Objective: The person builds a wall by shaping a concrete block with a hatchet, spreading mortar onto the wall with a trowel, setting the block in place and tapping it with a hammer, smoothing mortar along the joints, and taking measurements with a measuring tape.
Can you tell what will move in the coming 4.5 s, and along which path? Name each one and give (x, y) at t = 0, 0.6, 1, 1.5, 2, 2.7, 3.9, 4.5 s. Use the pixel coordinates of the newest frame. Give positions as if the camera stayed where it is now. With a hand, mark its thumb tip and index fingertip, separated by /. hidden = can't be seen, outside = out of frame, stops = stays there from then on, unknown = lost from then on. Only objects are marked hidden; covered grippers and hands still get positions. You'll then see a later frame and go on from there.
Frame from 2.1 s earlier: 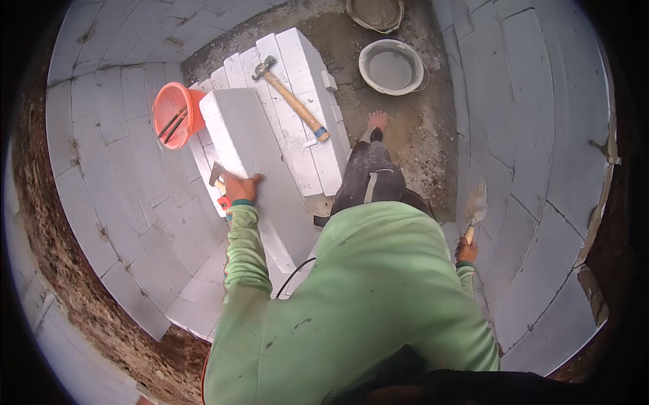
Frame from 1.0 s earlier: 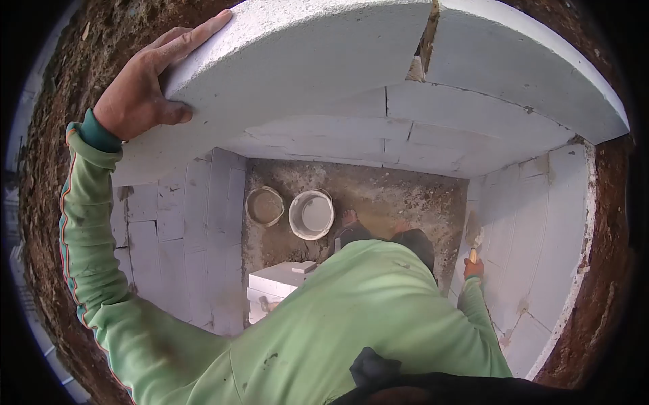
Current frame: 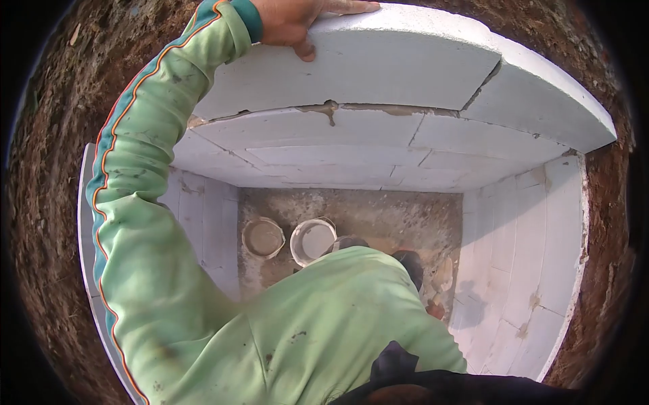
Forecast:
large white concrete block: (350, 63) (366, 69) (377, 72) (361, 75) (349, 78) (311, 95) (315, 66) (312, 73)
wooden-handled trowel: hidden (448, 260) (457, 254) (454, 243) (428, 218) (316, 272) hidden hidden
left hand: (309, 57)/(378, 2) (307, 57)/(376, 13) (336, 61)/(380, 8) (364, 56)/(358, 7) (366, 44)/outside (340, 268)/(342, 264) (145, 108)/(166, 93) (162, 91)/(176, 80)
right hand: (428, 301)/(429, 302) (434, 283)/(436, 286) (441, 280)/(444, 282) (440, 271)/(444, 272) (428, 248)/(436, 249) (370, 288)/(353, 275) (387, 45)/(393, 5) (387, 44)/(393, 6)

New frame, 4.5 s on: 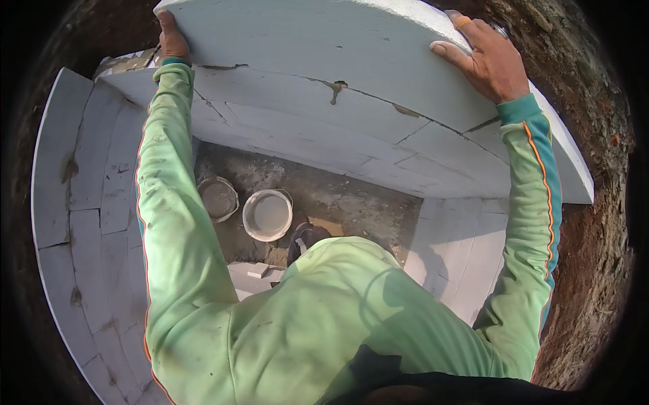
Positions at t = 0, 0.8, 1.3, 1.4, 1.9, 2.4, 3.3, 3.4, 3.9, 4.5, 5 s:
large white concrete block: (330, 43) (331, 39) (363, 47) (363, 47) (363, 47) (363, 47) (363, 47) (385, 58) (386, 56) (387, 64) (392, 69)
ball-peen hammer with blue-banded wooden handle: (250, 313) (250, 313) (250, 313) (250, 313) (252, 312) (252, 306) (518, 216) (532, 228) (512, 234) hidden hidden
left hand: (159, 17)/(177, 10) (171, 12)/(191, 15) (259, 255)/(233, 253) (276, 292)/(249, 300) (279, 299)/(269, 315) (278, 307)/(274, 309) (479, 129)/(502, 60) (483, 97)/(482, 28) (473, 87)/(471, 22) (467, 87)/(467, 23) (479, 94)/(465, 39)
right hand: (438, 48)/(453, 16) (434, 47)/(454, 11) (452, 53)/(459, 19) (432, 99)/(435, 71) (364, 233)/(361, 225) (386, 231)/(385, 223) (509, 213)/(499, 202) (522, 224)/(514, 210) (500, 233)/(497, 222) (613, 136)/(608, 121) (568, 120)/(563, 100)

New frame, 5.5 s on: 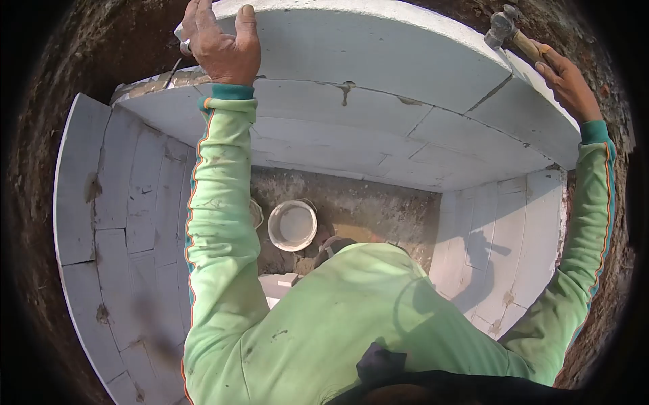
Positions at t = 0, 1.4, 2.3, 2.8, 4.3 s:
large white concrete block: (350, 49) (315, 42) (341, 40) (382, 45) (355, 54)
ball-peen hammer with blue-banded wooden handle: (529, 51) hidden outside hidden (535, 84)
left hand: (245, 3)/outside (194, 41)/(201, 33) (197, 41)/(178, 31) (370, 34)/outside (354, 41)/outside

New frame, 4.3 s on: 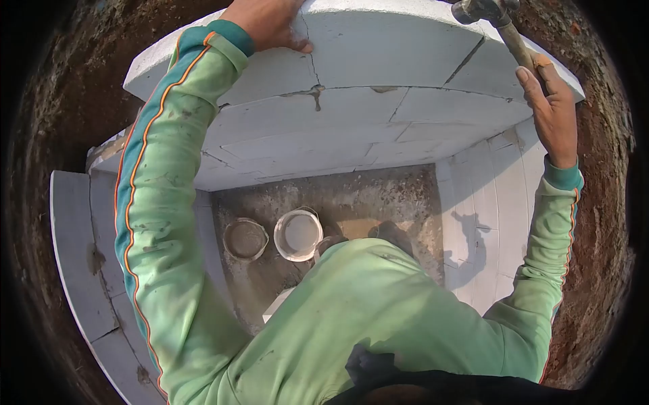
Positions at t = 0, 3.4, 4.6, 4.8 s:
large white concrete block: (314, 56) (300, 45) (338, 39) (335, 41)
ball-peen hammer with blue-banded wooden handle: (514, 46) hidden hidden (500, 12)
left hand: (310, 44)/outside (124, 84)/(138, 77) (349, 36)/outside (363, 43)/outside

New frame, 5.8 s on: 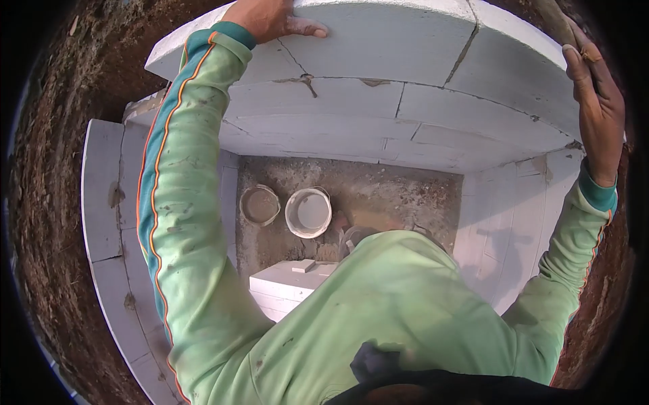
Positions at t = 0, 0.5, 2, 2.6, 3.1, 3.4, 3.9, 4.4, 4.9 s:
wooden-handled trowel: hidden hidden (308, 334) (306, 339) (220, 207) (217, 133) (251, 108) (354, 100) (450, 107)
ball-peen hammer with blue-banded wooden handle: (558, 25) (459, 205) (294, 295) (308, 313) stops
left hand: (319, 35)/outside (275, 44)/outside (289, 292)/(287, 295) (324, 333)/(326, 338) (259, 251)/(248, 246) (303, 281)/(299, 280) (317, 285)/(315, 286) (336, 275)/(332, 276) (353, 270)/(347, 271)
right hand: (566, 59)/(562, 30) (458, 206)/(458, 199) (328, 246)/(326, 238) (351, 208)/(351, 200) (270, 228)/(260, 213) (241, 160)/(243, 144) (263, 145)/(268, 131) (359, 144)/(364, 132) (446, 148)/(451, 140)

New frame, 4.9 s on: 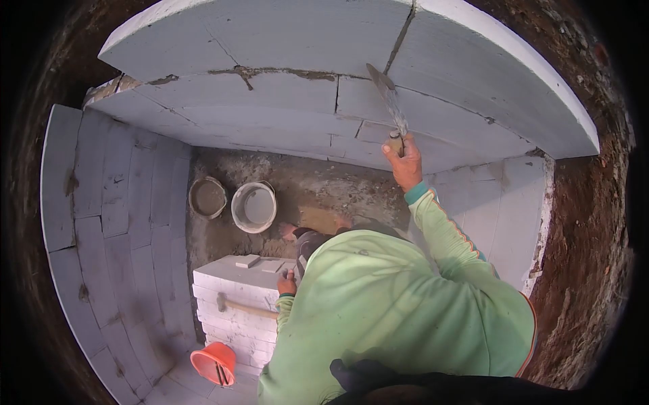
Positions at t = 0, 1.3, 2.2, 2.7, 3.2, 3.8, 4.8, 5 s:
wooden-handled trowel: (389, 103) (382, 105) (429, 68) (322, 132) (253, 98) (275, 74) (210, 170) (204, 195)
left hand: (291, 268)/(286, 268) (290, 259)/(288, 260) (288, 262)/(286, 262) (286, 268)/(283, 268) (293, 275)/(291, 277) (300, 272)/(298, 272) (262, 291)/(258, 291) (255, 284)/(253, 283)
right hand: (385, 147)/(392, 138) (398, 146)/(407, 132) (435, 123)/(436, 109) (348, 160)/(352, 149) (293, 129)/(294, 109) (317, 118)/(317, 97) (237, 175)/(234, 163) (228, 193)/(224, 183)

